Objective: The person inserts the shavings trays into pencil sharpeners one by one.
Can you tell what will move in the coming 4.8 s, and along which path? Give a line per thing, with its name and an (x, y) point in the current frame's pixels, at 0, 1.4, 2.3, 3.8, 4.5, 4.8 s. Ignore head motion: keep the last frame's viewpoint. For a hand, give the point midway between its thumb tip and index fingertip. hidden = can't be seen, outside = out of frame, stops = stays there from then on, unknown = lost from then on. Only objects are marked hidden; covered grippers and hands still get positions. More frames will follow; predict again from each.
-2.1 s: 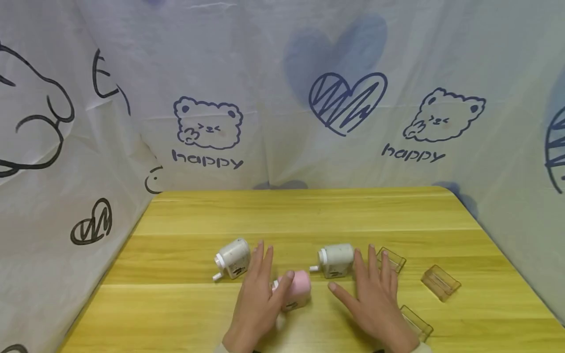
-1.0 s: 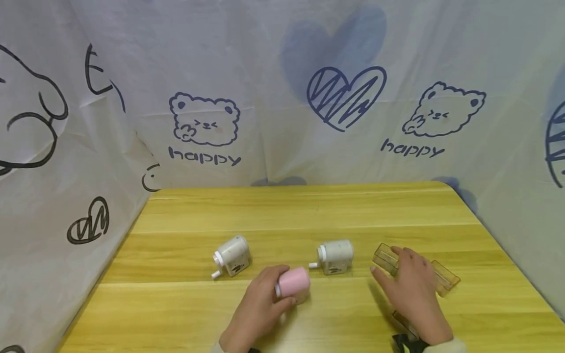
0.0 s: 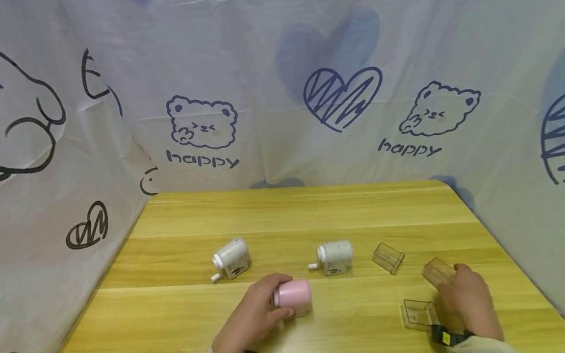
clear pinkish shavings tray: (439, 273) (329, 297) (318, 302) stops
right hand: (437, 267) (332, 291) (321, 295) stops

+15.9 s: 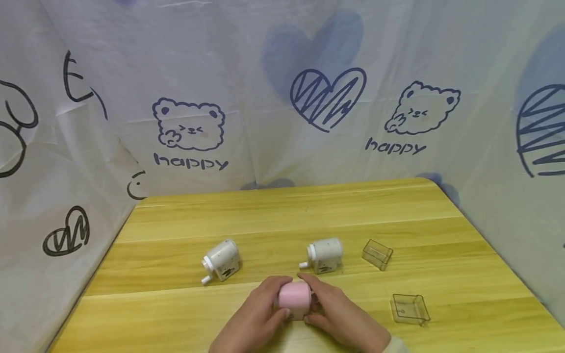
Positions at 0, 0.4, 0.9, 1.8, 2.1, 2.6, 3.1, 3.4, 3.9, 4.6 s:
pink pencil sharpener: (294, 298) (279, 275) (270, 269) stops
white pencil sharpener: (222, 260) (222, 260) (222, 260) (224, 257) (223, 258) (217, 264) (213, 289) (218, 301) (229, 312) (260, 312)
clear gray shavings tray: (410, 309) (410, 309) (410, 309) (408, 306) (406, 307) (402, 306) (390, 300) (387, 296) (377, 290) (361, 292)
left hand: (289, 287) (273, 270) (264, 259) (218, 254) (218, 256) (211, 263) (212, 284) (215, 295) (225, 305) (254, 306)
right hand: (298, 290) (311, 277) (342, 262) (400, 288) (399, 294) (399, 295) (393, 294) (389, 292) (377, 288) (360, 291)

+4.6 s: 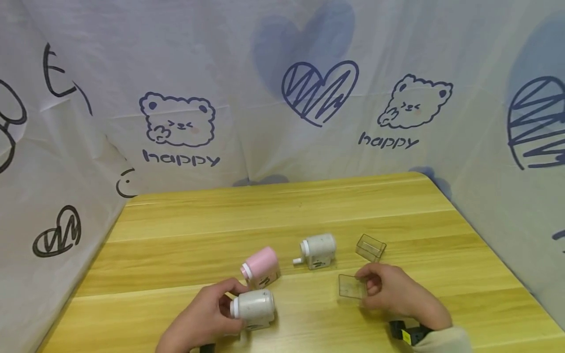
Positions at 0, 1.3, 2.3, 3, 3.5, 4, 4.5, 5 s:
white pencil sharpener: (253, 309) (287, 298) stops
clear gray shavings tray: (352, 288) (331, 298) (317, 302) (314, 304) stops
left hand: (247, 304) (279, 292) stops
right hand: (353, 286) (334, 292) (321, 296) (317, 297) stops

